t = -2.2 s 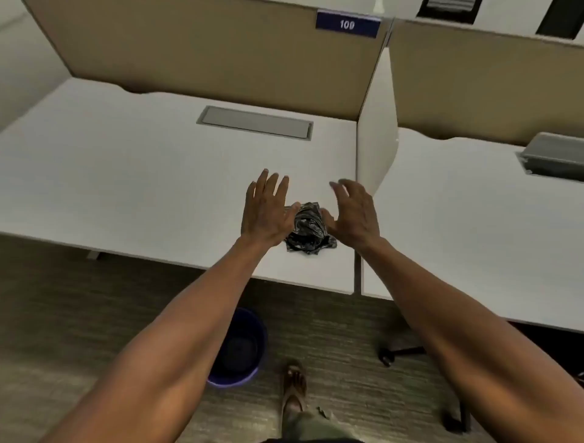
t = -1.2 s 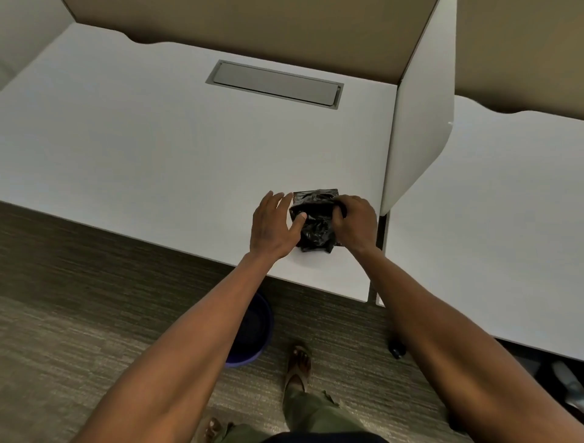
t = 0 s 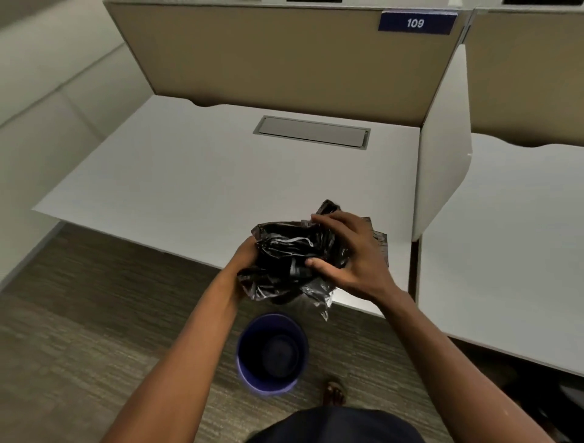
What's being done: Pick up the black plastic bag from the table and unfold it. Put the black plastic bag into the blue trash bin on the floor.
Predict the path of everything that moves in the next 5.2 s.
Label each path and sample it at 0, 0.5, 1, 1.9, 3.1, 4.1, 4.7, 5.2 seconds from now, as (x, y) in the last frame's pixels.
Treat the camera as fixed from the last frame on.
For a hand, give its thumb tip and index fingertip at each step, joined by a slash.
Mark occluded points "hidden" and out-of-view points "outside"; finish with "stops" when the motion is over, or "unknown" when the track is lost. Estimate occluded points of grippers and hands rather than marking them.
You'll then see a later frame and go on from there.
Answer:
black plastic bag: (292, 259) (283, 290) (209, 307) (126, 442) (247, 423) (265, 425) (243, 406) (242, 381)
left hand: (266, 244)/(278, 245) (246, 267)/(256, 253) (175, 298)/(197, 292) (119, 413)/(134, 389) (163, 397)/(155, 402) (199, 430)/(193, 396) (189, 394)/(163, 376) (206, 383)/(199, 352)
right hand: (308, 259)/(314, 218) (363, 217)/(353, 220) (304, 260)/(316, 264) (204, 355)/(195, 328) (320, 363)/(307, 356) (307, 388)/(299, 367) (287, 365)/(279, 336) (278, 359)/(276, 332)

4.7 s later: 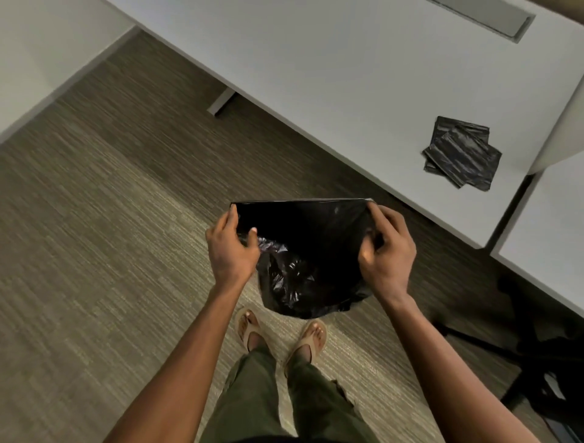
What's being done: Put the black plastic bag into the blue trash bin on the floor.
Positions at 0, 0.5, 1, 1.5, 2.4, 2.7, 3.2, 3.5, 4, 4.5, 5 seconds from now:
black plastic bag: (310, 254) (311, 234) (315, 226) (310, 238) (310, 231) (311, 231) (313, 234) (308, 237) (306, 231) stops
left hand: (253, 228)/(230, 203) (267, 227)/(270, 195) (266, 232)/(274, 211) (268, 250)/(281, 229) (289, 219)/(280, 213) (283, 219)/(280, 211) (287, 231)/(283, 222) (279, 217)/(277, 211) (290, 220)/(286, 207) (282, 216)/(281, 215) (281, 216)/(280, 216)
right hand: (370, 232)/(372, 202) (356, 227)/(363, 200) (356, 238)/(370, 211) (340, 259)/(351, 229) (331, 231)/(343, 218) (311, 219)/(313, 207) (315, 216)/(314, 213) (315, 214)/(316, 207) (323, 208)/(318, 205) (334, 205)/(332, 208) (339, 220)/(335, 218)

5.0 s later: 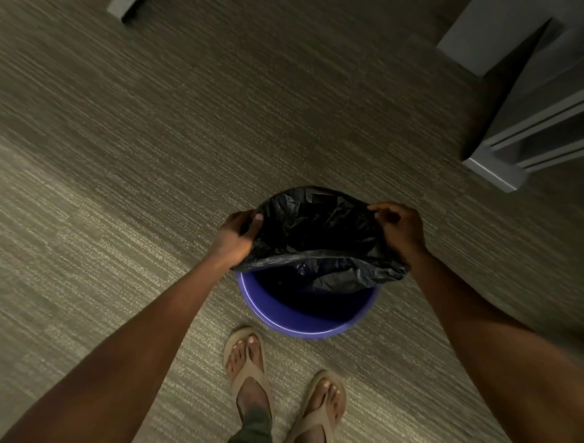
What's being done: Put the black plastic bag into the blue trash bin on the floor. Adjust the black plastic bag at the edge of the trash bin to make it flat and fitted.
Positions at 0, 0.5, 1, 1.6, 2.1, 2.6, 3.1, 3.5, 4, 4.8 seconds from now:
black plastic bag: (319, 239) (315, 238) (311, 252) (310, 257) (309, 260) (312, 259) (311, 256) (313, 261) stops
left hand: (259, 215)/(256, 213) (268, 261)/(256, 237) (255, 319)/(262, 313) (237, 339)/(247, 323) (241, 359)/(245, 334) (241, 357)/(252, 334) (247, 335)/(255, 322) (229, 306)/(219, 289) (270, 304)/(229, 268) (283, 305)/(258, 263)
right hand: (377, 219)/(368, 214) (404, 222)/(395, 218) (389, 290)/(394, 283) (370, 297)/(367, 288) (373, 302)/(367, 297) (371, 304)/(369, 300) (381, 303)/(374, 296) (403, 267)/(414, 259) (359, 261)/(389, 223) (342, 231)/(357, 179)

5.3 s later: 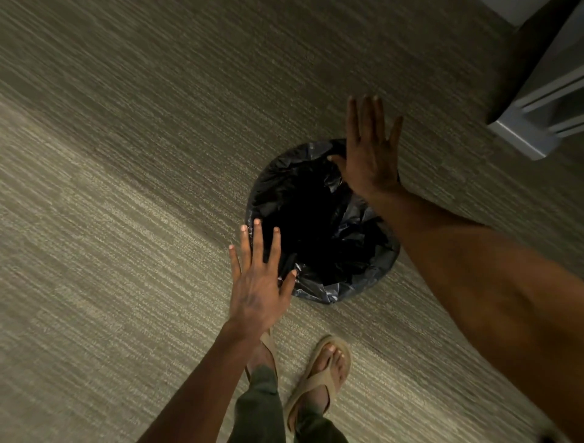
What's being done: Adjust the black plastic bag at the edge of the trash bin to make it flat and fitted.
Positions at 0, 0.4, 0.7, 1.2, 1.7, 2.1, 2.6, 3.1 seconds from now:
black plastic bag: (323, 221) (323, 223) (324, 222) (323, 220) (323, 222) (325, 224) (310, 187) (276, 89)
round blue trash bin: (323, 222) (323, 222) (323, 222) (323, 222) (323, 222) (325, 225) (309, 187) (275, 90)
left hand: (293, 272)/(272, 230) (298, 267)/(274, 228) (296, 266)/(275, 226) (275, 239)/(242, 212) (265, 235)/(228, 216) (279, 281)/(265, 266) (262, 238)/(251, 223) (234, 150)/(234, 136)
right hand: (330, 159)/(356, 104) (355, 224)/(371, 167) (376, 227)/(395, 183) (373, 208)/(401, 178) (391, 193)/(413, 178) (380, 262)/(377, 263) (363, 225)/(363, 223) (331, 126)/(334, 130)

